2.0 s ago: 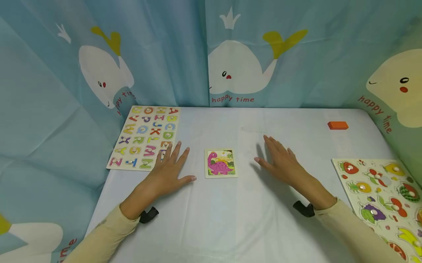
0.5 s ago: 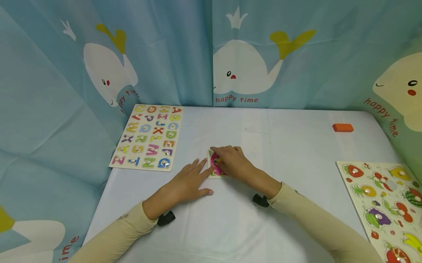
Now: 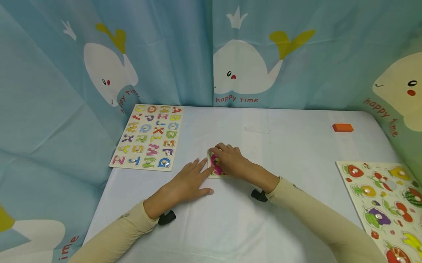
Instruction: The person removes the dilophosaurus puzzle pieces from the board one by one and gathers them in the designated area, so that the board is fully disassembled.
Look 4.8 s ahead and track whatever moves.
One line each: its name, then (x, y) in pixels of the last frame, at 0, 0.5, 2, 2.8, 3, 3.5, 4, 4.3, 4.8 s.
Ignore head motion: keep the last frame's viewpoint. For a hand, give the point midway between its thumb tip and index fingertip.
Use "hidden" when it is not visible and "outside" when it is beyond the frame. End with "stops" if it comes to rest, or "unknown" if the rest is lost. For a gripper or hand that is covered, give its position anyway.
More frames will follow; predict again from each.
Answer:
jigsaw piece with pink dinosaur head: (214, 154) (214, 154) (216, 153) (229, 144) (246, 140) (264, 147) stops
right hand: (221, 158) (220, 158) (223, 155) (237, 145) (254, 138) (274, 144) (274, 144) (269, 142) (240, 148)

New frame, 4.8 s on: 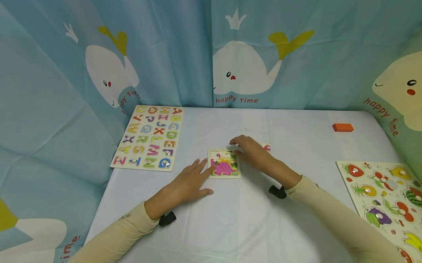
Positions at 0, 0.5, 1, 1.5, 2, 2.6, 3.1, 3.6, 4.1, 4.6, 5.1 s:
pale jigsaw piece with pink tab: (224, 155) (224, 155) (221, 155) (223, 155) (223, 155) (223, 155) (226, 151) (270, 142) (285, 147) stops
right hand: (240, 149) (230, 156) (231, 158) (230, 158) (231, 158) (231, 157) (237, 152) (282, 141) (297, 145) (294, 145) (270, 140)

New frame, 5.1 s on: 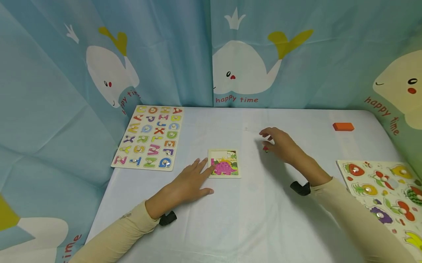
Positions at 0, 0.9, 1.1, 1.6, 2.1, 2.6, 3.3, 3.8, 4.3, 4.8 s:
jigsaw corner piece with green leaves: (233, 154) (233, 154) (231, 154) (232, 155) (232, 154) (232, 153) (264, 142) (295, 148) (304, 150) (305, 151)
right hand: (270, 139) (237, 156) (237, 157) (237, 157) (237, 157) (238, 155) (274, 141) (308, 144) (316, 148) (311, 142)

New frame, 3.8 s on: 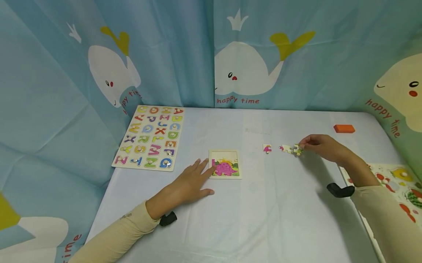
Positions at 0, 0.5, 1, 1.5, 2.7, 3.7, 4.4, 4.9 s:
jigsaw corner piece with green leaves: (297, 150) (305, 151) stops
pink and green jigsaw piece: (216, 163) (216, 163) (216, 163) (216, 163) (217, 161) (218, 162) (257, 145) (267, 159)
right hand: (309, 146) (317, 149) (312, 144) (258, 147) (225, 165) (227, 163) (268, 145) (279, 159)

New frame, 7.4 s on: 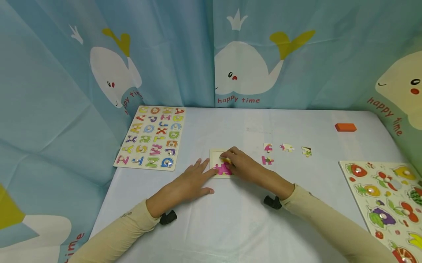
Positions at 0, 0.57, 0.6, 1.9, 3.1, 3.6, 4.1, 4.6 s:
pink and yellow jigsaw piece: (227, 161) (226, 161) (226, 161) (254, 152) (288, 162) stops
right hand: (232, 162) (232, 163) (232, 163) (264, 151) (296, 158) (281, 154) (249, 160) (242, 163)

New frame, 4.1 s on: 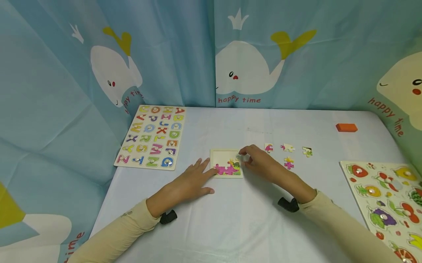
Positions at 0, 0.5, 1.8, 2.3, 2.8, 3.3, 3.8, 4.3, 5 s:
green and yellow jigsaw piece: (234, 164) (234, 162) (234, 162) (250, 150) (292, 153) (309, 168) stops
right hand: (250, 160) (243, 163) (244, 163) (261, 152) (307, 153) (320, 165) (317, 164) (304, 155) (234, 165)

